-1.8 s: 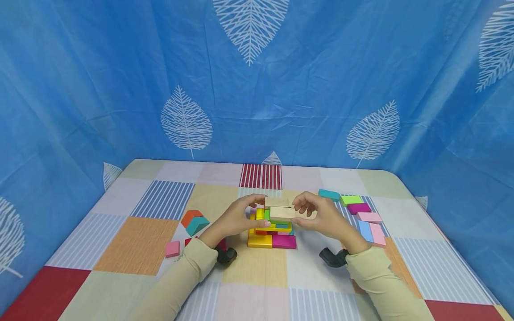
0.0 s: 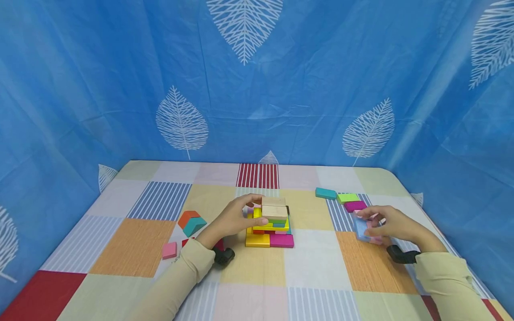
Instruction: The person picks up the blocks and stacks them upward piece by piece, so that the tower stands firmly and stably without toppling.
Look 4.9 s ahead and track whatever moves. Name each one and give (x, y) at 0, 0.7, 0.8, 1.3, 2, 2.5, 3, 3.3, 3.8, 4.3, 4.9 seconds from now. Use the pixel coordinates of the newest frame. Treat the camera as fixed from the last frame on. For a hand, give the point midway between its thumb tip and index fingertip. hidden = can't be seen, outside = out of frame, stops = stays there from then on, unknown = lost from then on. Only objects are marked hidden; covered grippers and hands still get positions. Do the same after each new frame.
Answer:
light blue rectangular block: (362, 230) (358, 230) (353, 229) (348, 229) (315, 203) (283, 196) (275, 198) stops
right hand: (363, 226) (357, 231) (352, 231) (357, 230) (327, 206) (294, 199) (286, 200) (285, 200) (302, 189) (332, 188) (330, 197)

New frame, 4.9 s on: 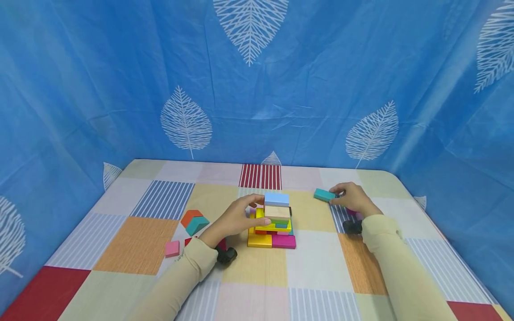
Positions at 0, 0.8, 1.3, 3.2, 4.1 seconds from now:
teal rectangular block: (324, 195) (300, 196) (286, 210) (278, 209) (278, 209)
right hand: (332, 198) (310, 200) (298, 211) unknown

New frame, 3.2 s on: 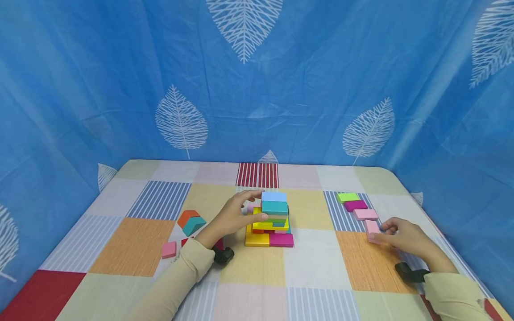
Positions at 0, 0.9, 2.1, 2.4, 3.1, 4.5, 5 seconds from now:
light pink rectangular block: hidden (350, 220) (276, 193) stops
light pink rectangular block: (365, 214) (365, 214) (365, 214) (365, 214) (365, 214) (361, 217) (339, 204)

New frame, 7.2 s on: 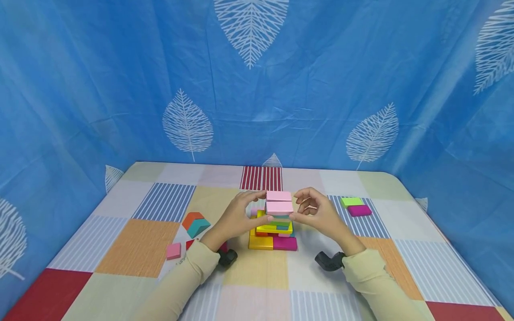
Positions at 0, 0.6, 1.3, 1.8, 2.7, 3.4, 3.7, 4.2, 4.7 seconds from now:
small coral pink square block: (173, 251) (173, 251) hidden hidden hidden (172, 248) (191, 220) (255, 191) (272, 191)
left hand: (271, 205) (269, 203) (254, 195) (223, 232) (223, 222) (172, 250) (194, 223) (256, 193) (274, 193)

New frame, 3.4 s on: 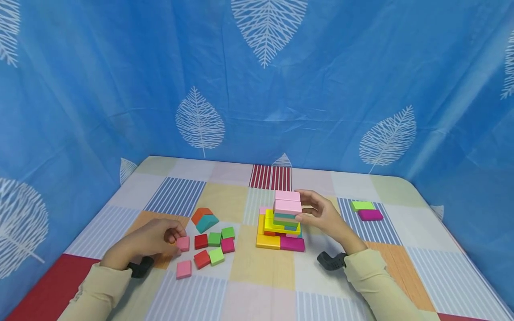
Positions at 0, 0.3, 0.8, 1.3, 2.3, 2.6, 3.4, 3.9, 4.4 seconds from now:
small coral pink square block: (182, 243) (202, 217) (266, 191) (282, 192) stops
small coral pink square block: (184, 269) (184, 269) (184, 269) (184, 269) (184, 269) (184, 269) (200, 243) (253, 191) (287, 183)
left hand: (183, 245) (204, 221) (267, 193) (284, 194) (223, 226) (194, 255) (201, 249) (256, 197) (290, 186)

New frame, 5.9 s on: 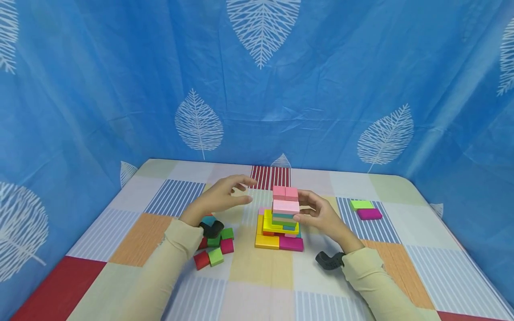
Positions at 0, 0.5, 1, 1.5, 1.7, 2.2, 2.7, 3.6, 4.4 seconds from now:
small green square block: (227, 234) (227, 234) (232, 228) (243, 213) (256, 198) (277, 203) stops
left hand: (257, 194) (228, 235) (231, 233) (242, 217) (255, 203) (274, 204) (276, 204) (234, 232) (217, 237)

